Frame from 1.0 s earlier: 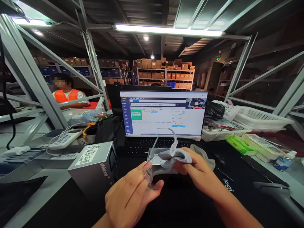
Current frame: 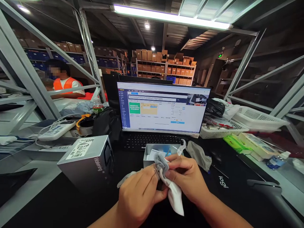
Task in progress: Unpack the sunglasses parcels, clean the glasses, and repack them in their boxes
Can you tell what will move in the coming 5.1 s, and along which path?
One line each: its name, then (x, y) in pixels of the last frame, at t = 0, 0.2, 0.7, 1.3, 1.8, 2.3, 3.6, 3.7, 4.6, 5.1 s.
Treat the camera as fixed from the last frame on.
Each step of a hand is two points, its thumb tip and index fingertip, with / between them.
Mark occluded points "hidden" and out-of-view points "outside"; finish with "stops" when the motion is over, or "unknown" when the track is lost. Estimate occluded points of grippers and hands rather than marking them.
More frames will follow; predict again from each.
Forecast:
clear-framed glasses: (166, 168) (168, 170) (163, 165) (166, 164) (145, 142) (186, 145) (173, 151) (171, 152) (172, 170) (186, 162)
white and grey cleaning cloth: (170, 182) (176, 181) (209, 147) (242, 158) stops
left hand: (166, 183)/(162, 175) (166, 182)/(162, 174) (161, 172)/(155, 169) (162, 172)/(158, 168) (130, 141)/(136, 142) (149, 175)/(150, 163) (162, 159)/(159, 154) (160, 161)/(156, 151) (157, 166)/(161, 146) (174, 163)/(171, 141)
right hand: (164, 175)/(166, 168) (175, 164)/(175, 159) (211, 140)/(210, 138) (211, 134)/(208, 131) (161, 167)/(152, 160) (196, 140)/(195, 142) (194, 149)/(189, 148) (194, 152)/(189, 148) (185, 171)/(179, 168) (212, 163)/(207, 161)

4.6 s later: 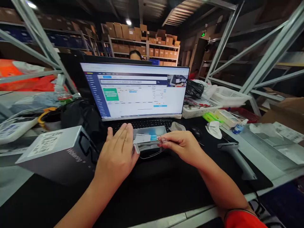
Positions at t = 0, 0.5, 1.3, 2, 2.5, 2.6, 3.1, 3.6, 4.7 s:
clear-framed glasses: (149, 146) (164, 138) (191, 129) (179, 170) (175, 176) (175, 171) (160, 179) (157, 184) (156, 184)
white translucent protective sleeve: hidden hidden (154, 143) (144, 156) (143, 157) (141, 161) (129, 179) (137, 184) (127, 178)
left hand: (136, 145)/(134, 125) (154, 141)/(149, 122) (153, 137)/(155, 138) (141, 181)/(147, 172) (151, 203)/(151, 180) (153, 208)/(153, 184) (128, 206)/(136, 192) (150, 168)/(152, 168) (144, 200)/(148, 206)
right hand: (161, 144)/(156, 143) (186, 135)/(182, 134) (208, 132)/(204, 131) (199, 173)/(195, 171) (196, 187)/(192, 182) (195, 184)/(190, 178) (181, 185)/(175, 183) (179, 187)/(169, 185) (164, 187)/(158, 186)

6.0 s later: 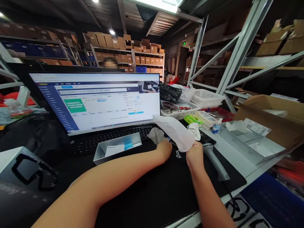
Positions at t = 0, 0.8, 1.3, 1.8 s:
white translucent protective sleeve: (175, 131) (177, 153) (173, 194) (163, 189)
grey drawstring pouch: (156, 136) (118, 182) (126, 169) (121, 166)
left hand: (176, 149)/(174, 143) (100, 182)/(117, 174) (117, 186)/(135, 163) (126, 191)/(140, 163)
right hand: (179, 141)/(180, 135) (182, 158)/(181, 147) (185, 210)/(183, 208) (166, 203)/(159, 199)

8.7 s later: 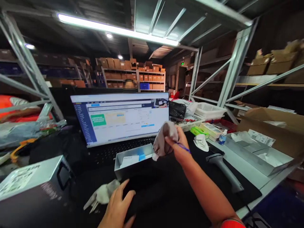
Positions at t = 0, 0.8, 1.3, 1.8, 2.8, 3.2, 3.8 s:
grey drawstring pouch: (165, 139) (151, 158) (135, 192) (138, 194) (141, 188) (147, 187) (149, 185)
black zippered glasses case: (145, 187) (145, 187) (136, 211) (131, 210) (138, 204) (144, 204) (148, 199)
right hand: (165, 139)/(169, 131) (147, 163)/(151, 151) (146, 190)/(134, 185) (141, 207)/(130, 192) (149, 224)/(144, 188) (157, 226)/(147, 201) (158, 214)/(148, 194)

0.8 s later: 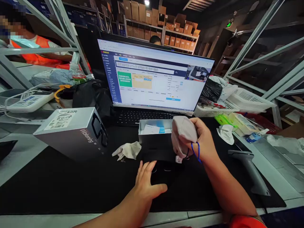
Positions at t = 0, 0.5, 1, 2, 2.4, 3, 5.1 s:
grey drawstring pouch: (183, 136) (157, 160) (159, 162) (162, 158) (167, 158) (170, 157) hidden
black zippered glasses case: (161, 166) (157, 175) (153, 174) (162, 172) (166, 173) (171, 171) (170, 165)
left hand: (153, 187)/(162, 173) (145, 187)/(159, 174) (144, 187)/(156, 180) (151, 178)/(155, 168) (152, 181)/(160, 167) (152, 174)/(166, 163) (155, 176)/(165, 150)
right hand: (178, 140)/(183, 128) (168, 162)/(157, 153) (162, 174)/(151, 157) (169, 190)/(165, 159) (173, 192)/(166, 169) (178, 186)/(169, 166) unknown

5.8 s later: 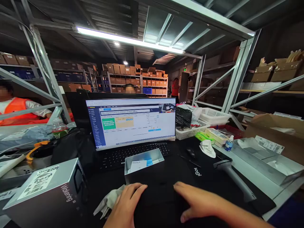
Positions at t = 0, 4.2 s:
black zippered glasses case: (158, 199) outside
right hand: (184, 218)/(171, 190) (150, 221)/(157, 226)

